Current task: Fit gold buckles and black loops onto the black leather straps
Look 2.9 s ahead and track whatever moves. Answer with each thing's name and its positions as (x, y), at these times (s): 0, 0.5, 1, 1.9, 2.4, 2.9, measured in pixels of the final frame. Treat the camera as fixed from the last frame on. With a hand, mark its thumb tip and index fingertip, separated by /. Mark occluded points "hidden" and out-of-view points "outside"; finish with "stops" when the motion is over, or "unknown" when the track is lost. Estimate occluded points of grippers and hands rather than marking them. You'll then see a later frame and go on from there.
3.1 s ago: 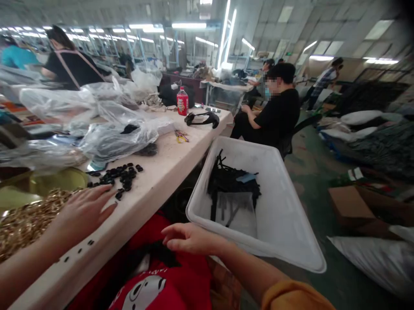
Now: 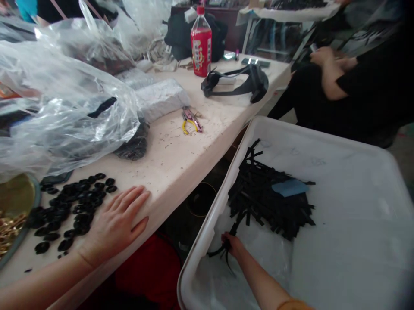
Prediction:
left hand: (144, 216)/(148, 195) (144, 230)/(144, 205) outside unknown
right hand: (227, 227)/(227, 226) (263, 243)/(254, 226) unknown

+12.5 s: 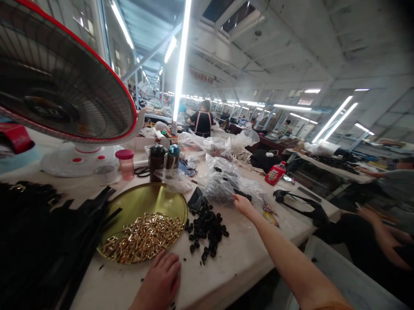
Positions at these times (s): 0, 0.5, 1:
right hand: (231, 198)/(231, 195) (233, 189)/(236, 190) (223, 182)/(225, 181)

